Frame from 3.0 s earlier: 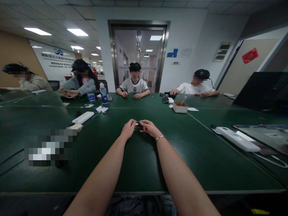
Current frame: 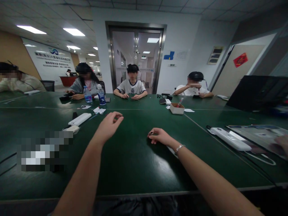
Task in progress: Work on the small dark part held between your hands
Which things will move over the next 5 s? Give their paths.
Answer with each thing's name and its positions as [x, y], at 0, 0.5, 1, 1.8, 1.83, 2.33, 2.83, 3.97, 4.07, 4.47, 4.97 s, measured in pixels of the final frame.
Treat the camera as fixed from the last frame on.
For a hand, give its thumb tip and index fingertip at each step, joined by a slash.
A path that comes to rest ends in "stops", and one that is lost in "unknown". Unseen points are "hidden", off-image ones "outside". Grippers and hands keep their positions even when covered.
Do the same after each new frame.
small black part with metal tip: [151, 135] [234, 164] [228, 156] hidden hidden hidden hidden hidden hidden hidden hidden
small black part with metal tip: hidden hidden [55, 159] [98, 138] [101, 137] [134, 116] [139, 115] stops
right hand: [148, 138]/[151, 136] [234, 160]/[232, 158] [223, 157]/[223, 152] unknown

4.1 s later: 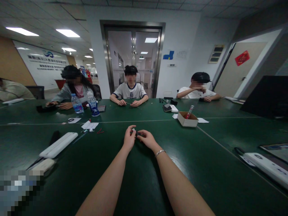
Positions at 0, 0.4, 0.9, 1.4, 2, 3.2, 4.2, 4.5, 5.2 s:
left hand: [135, 131]/[136, 127] [136, 132]/[137, 130] [135, 133]/[136, 132] [135, 133]/[136, 131] [135, 133]/[136, 132] [135, 133]/[136, 136] [135, 131]/[135, 139] [137, 134]/[137, 134] [134, 132]/[136, 131]

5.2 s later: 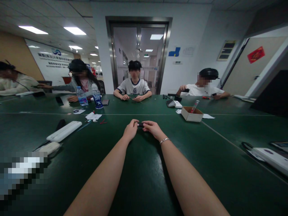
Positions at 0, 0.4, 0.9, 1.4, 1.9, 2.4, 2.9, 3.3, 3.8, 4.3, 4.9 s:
right hand: [143, 125]/[142, 123] [143, 125]/[142, 123] [143, 125]/[142, 123] [143, 125]/[142, 123] [143, 125]/[141, 123] [142, 125]/[142, 123] [143, 125]/[144, 119] [143, 128]/[145, 117] [142, 125]/[145, 117] [143, 122]/[143, 121] [143, 124]/[144, 118]

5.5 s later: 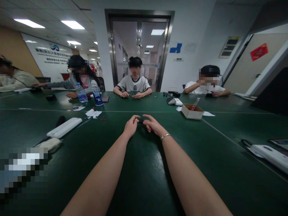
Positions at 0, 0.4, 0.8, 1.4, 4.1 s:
small black part with metal tip: [140, 121] [141, 121] [141, 121] [141, 127] [192, 163]
left hand: [136, 120]/[140, 118] [137, 120]/[140, 118] [137, 120]/[140, 118] [140, 124]/[140, 125] outside
right hand: [143, 121]/[143, 116] [143, 121]/[143, 116] [143, 120]/[142, 118] [138, 131]/[139, 129] [186, 170]/[183, 164]

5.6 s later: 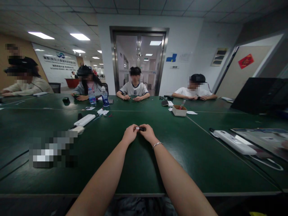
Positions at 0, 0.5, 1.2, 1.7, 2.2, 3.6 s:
right hand: [140, 132]/[139, 128] [142, 129]/[140, 125] [141, 125]/[141, 127] [141, 127]/[141, 125] [141, 128]/[141, 125] [141, 125]/[141, 126]

